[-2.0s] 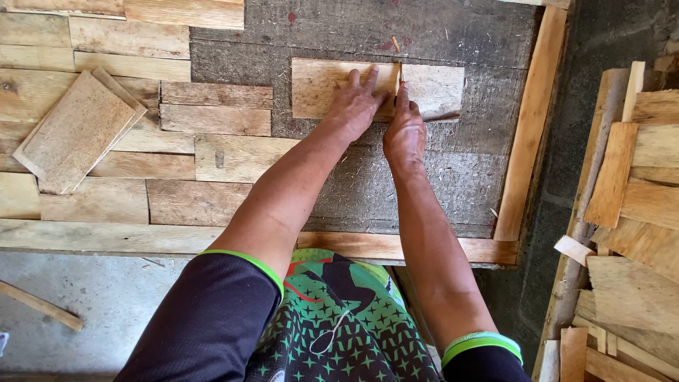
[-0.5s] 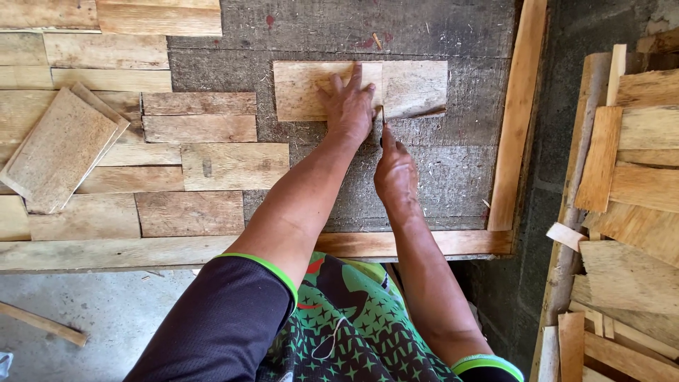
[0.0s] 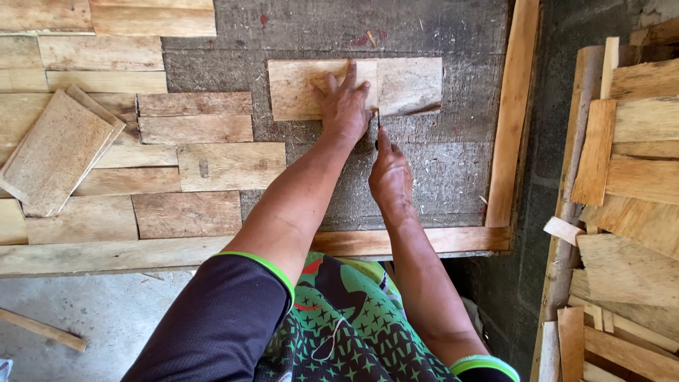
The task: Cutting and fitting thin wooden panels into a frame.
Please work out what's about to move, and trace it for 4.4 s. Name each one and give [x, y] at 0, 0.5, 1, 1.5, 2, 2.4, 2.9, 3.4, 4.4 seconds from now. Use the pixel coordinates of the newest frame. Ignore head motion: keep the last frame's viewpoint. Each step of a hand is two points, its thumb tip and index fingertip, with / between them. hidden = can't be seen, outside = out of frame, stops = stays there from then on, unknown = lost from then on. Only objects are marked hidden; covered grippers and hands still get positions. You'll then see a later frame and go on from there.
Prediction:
red utility knife: [379, 127] [378, 141] [380, 87] [377, 82] [377, 107] [377, 127] [384, 139] [375, 84] [376, 113]
left hand: [368, 115]/[367, 84] [365, 115]/[367, 86] [362, 98]/[366, 90] [358, 108]/[360, 106] [362, 110]/[368, 88] [371, 115]/[365, 86] [361, 114]/[364, 87] [358, 97]/[362, 100] [361, 107]/[365, 93]
right hand: [389, 159]/[384, 126] [390, 179]/[386, 142] [385, 113]/[387, 86] [383, 108]/[385, 79] [388, 131]/[383, 104] [392, 154]/[384, 125] [399, 154]/[393, 141] [373, 113]/[384, 80] [390, 136]/[382, 108]

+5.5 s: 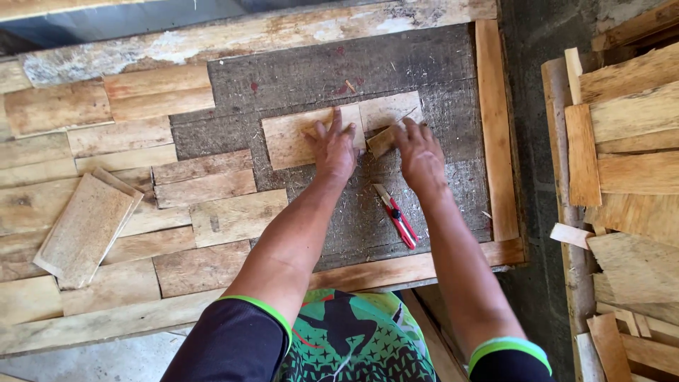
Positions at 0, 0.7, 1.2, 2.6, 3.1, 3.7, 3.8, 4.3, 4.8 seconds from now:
red utility knife: [396, 215] [396, 215] [396, 215] [396, 215] [396, 215] [388, 207] [396, 209] [423, 175] [437, 206]
pale rectangular wood panel: [313, 137] [313, 137] [313, 137] [313, 137] [313, 137] [313, 128] [315, 131] [322, 116] [348, 164]
short wood offcut with dark edge: [392, 119] [376, 101] [376, 111] outside hidden hidden hidden hidden hidden
left hand: [355, 152]/[354, 129] [354, 141]/[350, 119] [346, 137]/[352, 121] [359, 141]/[349, 116] [346, 137]/[353, 125] [316, 139]/[302, 109] [321, 140]/[304, 111] [312, 115]/[309, 96] [339, 177]/[327, 164]
right hand: [417, 148]/[396, 126] [388, 124]/[389, 86] [392, 108]/[386, 102] outside [387, 79]/[389, 66] [391, 224]/[399, 209] [399, 226]/[408, 215] [404, 189]/[422, 180] [349, 183]/[361, 185]

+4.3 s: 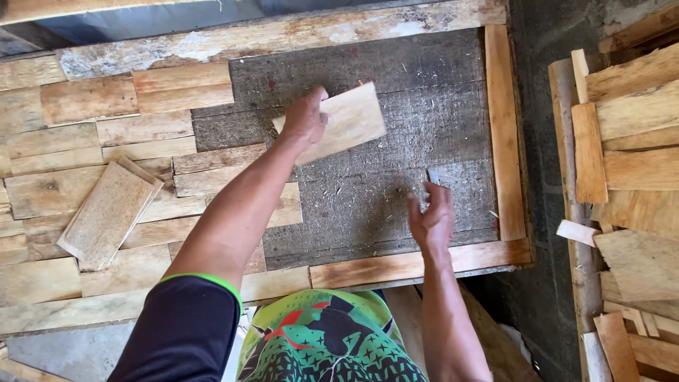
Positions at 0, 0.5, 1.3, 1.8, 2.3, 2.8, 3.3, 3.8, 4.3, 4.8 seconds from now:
red utility knife: [434, 183] [447, 214] stops
pale rectangular wood panel: [337, 123] [356, 173] [355, 181] [353, 176] stops
left hand: [328, 120]/[326, 102] [352, 181]/[340, 169] [345, 202]/[342, 190] [340, 195]/[335, 185] [338, 194]/[333, 185] [326, 192]/[331, 187] [326, 191]/[332, 184] [328, 165]/[331, 154] [323, 162]/[329, 155] [321, 162]/[328, 158]
right hand: [414, 194]/[432, 185] [361, 184]/[373, 188] [364, 190]/[376, 190] [371, 195]/[394, 173] [363, 218]/[377, 184] [360, 229]/[376, 184] stops

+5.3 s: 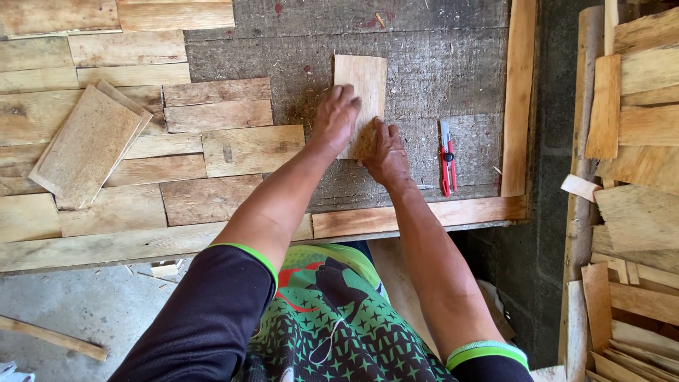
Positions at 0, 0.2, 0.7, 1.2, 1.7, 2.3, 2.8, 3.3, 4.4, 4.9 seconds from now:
red utility knife: [448, 157] [448, 157] [445, 142] [413, 120] [381, 81] [380, 82] [378, 81] [379, 85] [380, 109] [381, 121]
left hand: [351, 106]/[353, 103] [348, 129]/[354, 93] [357, 146]/[361, 92] [360, 153]/[362, 96] [354, 151]/[366, 91] [353, 144]/[368, 92] [355, 150]/[369, 95] [356, 149]/[365, 102] [356, 142]/[370, 92] [352, 137]/[369, 90]
right hand: [361, 167]/[379, 119] [360, 167]/[381, 119] [438, 164]/[455, 151] [411, 133]/[416, 125] [372, 103]/[388, 76] [385, 110]/[378, 82] [372, 97]/[383, 75] [392, 111]/[388, 77] [383, 128]/[386, 98] [383, 141]/[386, 114]

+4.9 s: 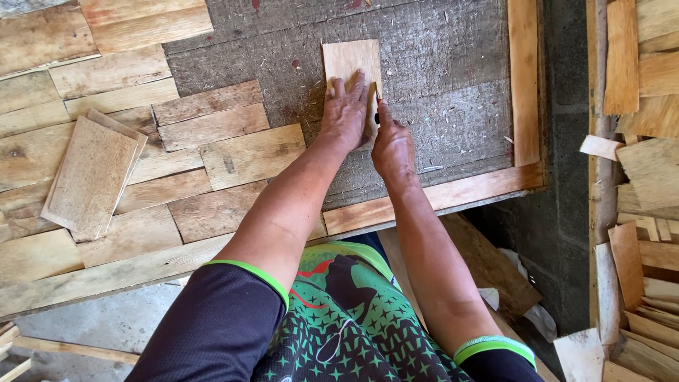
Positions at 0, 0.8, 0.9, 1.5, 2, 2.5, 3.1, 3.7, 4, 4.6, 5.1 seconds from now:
red utility knife: [379, 109] [380, 131] [380, 133] [381, 147] [383, 159] [390, 173] [376, 66] [375, 89] [406, 145] [446, 103] [449, 128]
thin narrow wood strip: hidden hidden hidden hidden hidden hidden hidden hidden [394, 86] [393, 86] [418, 72]
left hand: [351, 130]/[363, 78] [355, 141]/[360, 78] [356, 143]/[359, 79] [363, 143]/[362, 74] [365, 145]/[362, 74] [364, 144]/[362, 76] [360, 143]/[362, 80] [379, 128]/[360, 77] [362, 145]/[361, 79] stops
right hand: [384, 130]/[384, 101] [391, 157]/[386, 124] [392, 162]/[390, 125] [391, 174]/[389, 141] [393, 189]/[391, 152] [400, 192]/[398, 167] [375, 85]/[386, 58] [383, 106]/[383, 77] [407, 163]/[409, 134] [420, 128]/[435, 107] [423, 117]/[428, 117]

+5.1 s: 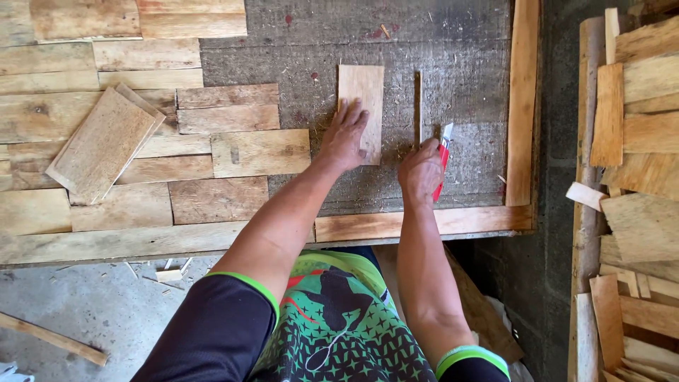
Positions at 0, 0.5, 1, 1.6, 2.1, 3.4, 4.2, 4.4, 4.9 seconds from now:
pale rectangular wood panel: [360, 115] [368, 110] [385, 128] [403, 141] [419, 132] stops
tan rectangular wood panel: hidden hidden [344, 127] [279, 121] [250, 105] [241, 67] stops
left hand: [361, 160]/[366, 111] [363, 147]/[341, 125] [336, 155]/[324, 144] [298, 150]/[294, 149] [266, 143]/[263, 141] [192, 110]/[199, 89] stops
right hand: [420, 148]/[424, 148] [369, 154]/[386, 148] [389, 161]/[392, 164] [382, 168]/[387, 161] [299, 121]/[299, 121] [288, 72]/[290, 72] [289, 73]/[294, 71] [287, 75]/[295, 71] [292, 72]/[295, 68]

